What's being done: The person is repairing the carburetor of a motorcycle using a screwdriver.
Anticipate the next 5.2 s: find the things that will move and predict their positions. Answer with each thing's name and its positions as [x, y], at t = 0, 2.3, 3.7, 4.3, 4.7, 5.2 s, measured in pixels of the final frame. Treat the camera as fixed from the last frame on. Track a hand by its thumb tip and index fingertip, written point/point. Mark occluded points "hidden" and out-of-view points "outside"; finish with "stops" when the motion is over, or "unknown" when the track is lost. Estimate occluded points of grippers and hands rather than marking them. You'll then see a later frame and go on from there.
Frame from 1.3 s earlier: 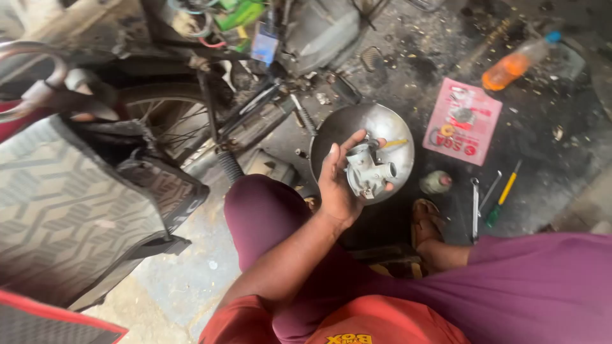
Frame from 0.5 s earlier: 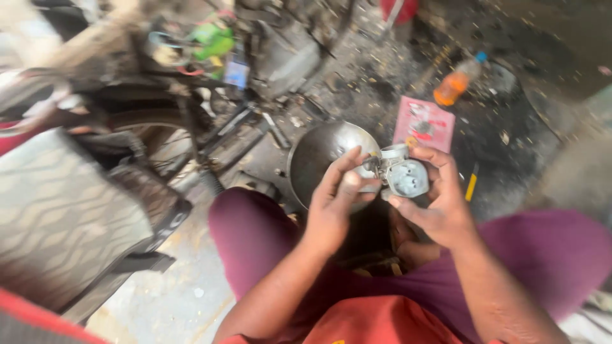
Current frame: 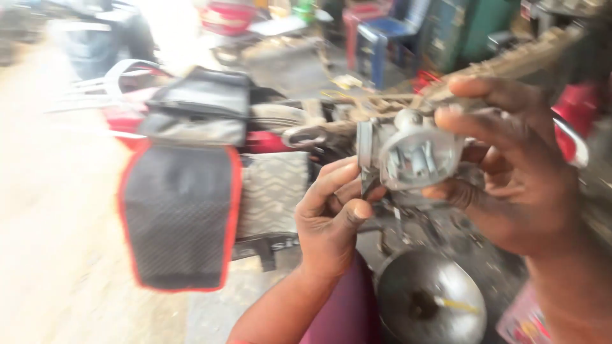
silver carburetor body: [409, 153] [338, 278] [370, 243] stops
small brass jet tube: hidden hidden [400, 106] [383, 113] [351, 93] [344, 84]
left hand: [365, 210]/[360, 172] [324, 267]/[342, 281] [357, 234]/[372, 233] stops
right hand: [433, 193]/[456, 122] outside [375, 138]/[432, 94] [358, 151]/[409, 109] [391, 110]/[384, 77] [387, 102]/[374, 69]

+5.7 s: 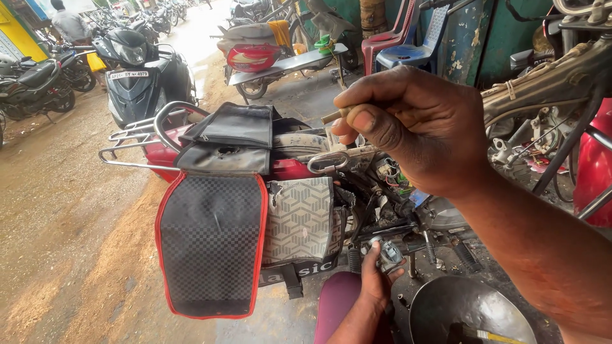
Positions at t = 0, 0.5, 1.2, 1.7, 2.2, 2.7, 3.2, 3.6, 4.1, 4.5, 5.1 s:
silver carburetor body: [386, 254] [388, 253] [389, 255] [391, 255] [391, 248] [413, 274] [421, 277] [430, 284] [434, 288] [441, 293] [457, 303]
small brass jet tube: [336, 116] [322, 124] [320, 126] [328, 150] [373, 213] [440, 286] [445, 283] [455, 292] [462, 297] [471, 308] [487, 320]
left hand: [375, 243]/[389, 245] [376, 242]/[390, 244] [378, 242]/[392, 244] [379, 243]/[393, 244] [381, 250]/[392, 237] [397, 285]/[414, 252] [422, 298]/[425, 257] [437, 310]/[432, 265] [442, 316]/[435, 267] [453, 326]/[443, 272] [468, 340]/[461, 282]
right hand: [364, 122]/[353, 107] [351, 126]/[335, 113] [335, 132]/[331, 115] [325, 156]/[332, 139] [393, 222]/[387, 202] [453, 295]/[452, 280] [450, 290]/[453, 280] [455, 289]/[466, 287] [463, 294]/[470, 291] [476, 304]/[480, 302] [487, 317]/[500, 318]

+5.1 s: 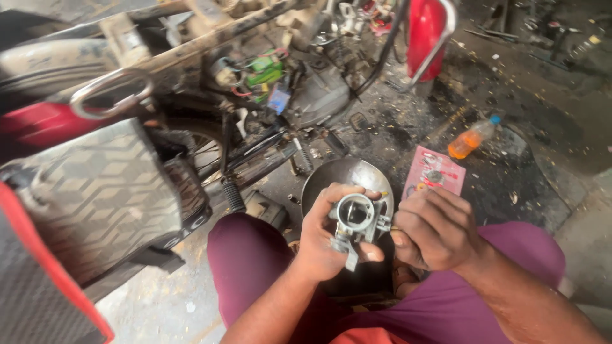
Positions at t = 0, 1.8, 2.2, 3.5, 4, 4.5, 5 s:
silver carburetor body: [361, 220] hidden [439, 250] outside outside outside outside
dark cloth rag: hidden outside [547, 337] outside outside outside outside
right hand: [393, 226]/[404, 220] outside outside outside outside outside outside

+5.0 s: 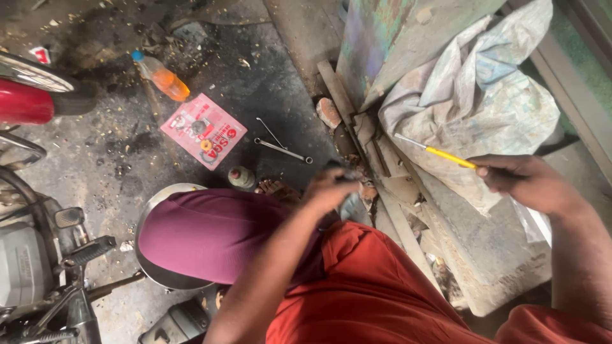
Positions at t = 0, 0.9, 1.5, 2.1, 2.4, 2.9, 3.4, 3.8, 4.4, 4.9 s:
silver carburetor body: [350, 196] outside [188, 313] [183, 315] [181, 317] [179, 319] [183, 311] [186, 310] [194, 296] [192, 298]
yellow screwdriver with green handle: [453, 158] [310, 181] [272, 216] [283, 215] [289, 202] [300, 188] [273, 202] [239, 232] [244, 219] [233, 230]
small brass jet tube: hidden hidden hidden hidden [193, 313] [189, 315] [194, 308] [197, 306] [205, 293] [204, 295]
left hand: [359, 184]/[351, 176] outside [137, 334]/[161, 296] [137, 334]/[166, 299] [131, 334]/[167, 302] [130, 332]/[166, 301] [146, 328]/[169, 299] [150, 328]/[173, 299] [153, 314]/[185, 292] [154, 316]/[184, 292]
right hand: [484, 180]/[472, 166] [329, 182]/[319, 174] [316, 216]/[275, 201] [314, 196]/[290, 189] [329, 177]/[299, 171] [343, 163]/[319, 161] [307, 174]/[275, 181] [257, 213]/[238, 216] [265, 196]/[244, 196] [256, 213]/[233, 213]

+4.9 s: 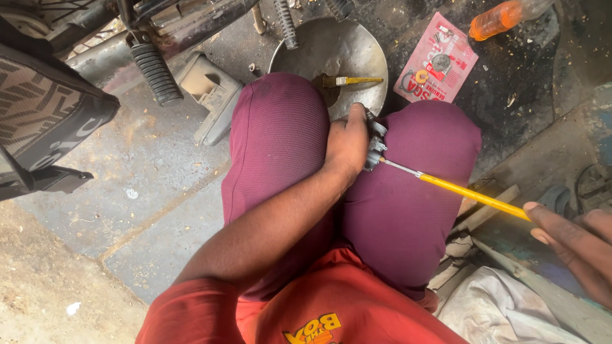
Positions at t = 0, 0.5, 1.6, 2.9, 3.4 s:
yellow screwdriver with green handle: [486, 200] [481, 196] [481, 196] [475, 190] [480, 193]
left hand: [356, 105]/[370, 128] [352, 105]/[371, 128] [353, 101]/[360, 123] [342, 106]/[364, 131] [342, 107]/[367, 129]
right hand: [535, 242]/[530, 213] [537, 228]/[518, 200] [538, 229]/[529, 204] [530, 222]/[506, 197] [524, 221]/[510, 194]

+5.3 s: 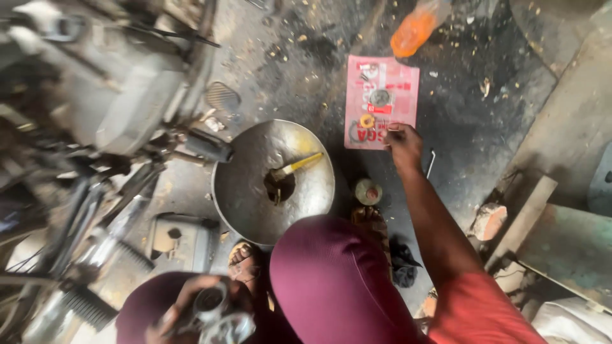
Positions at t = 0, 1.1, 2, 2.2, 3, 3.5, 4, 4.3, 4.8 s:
silver carburetor body: [220, 315] outside [180, 343] [182, 332] [198, 288] stops
left hand: [167, 312]/[214, 284] outside/[158, 324] [127, 337]/[156, 316] [135, 326]/[162, 306] [158, 278]/[184, 268] [158, 272]/[185, 261] [153, 279]/[181, 266] [151, 282]/[180, 268] [148, 276]/[180, 267]
right hand: [385, 132]/[389, 130] outside outside unknown

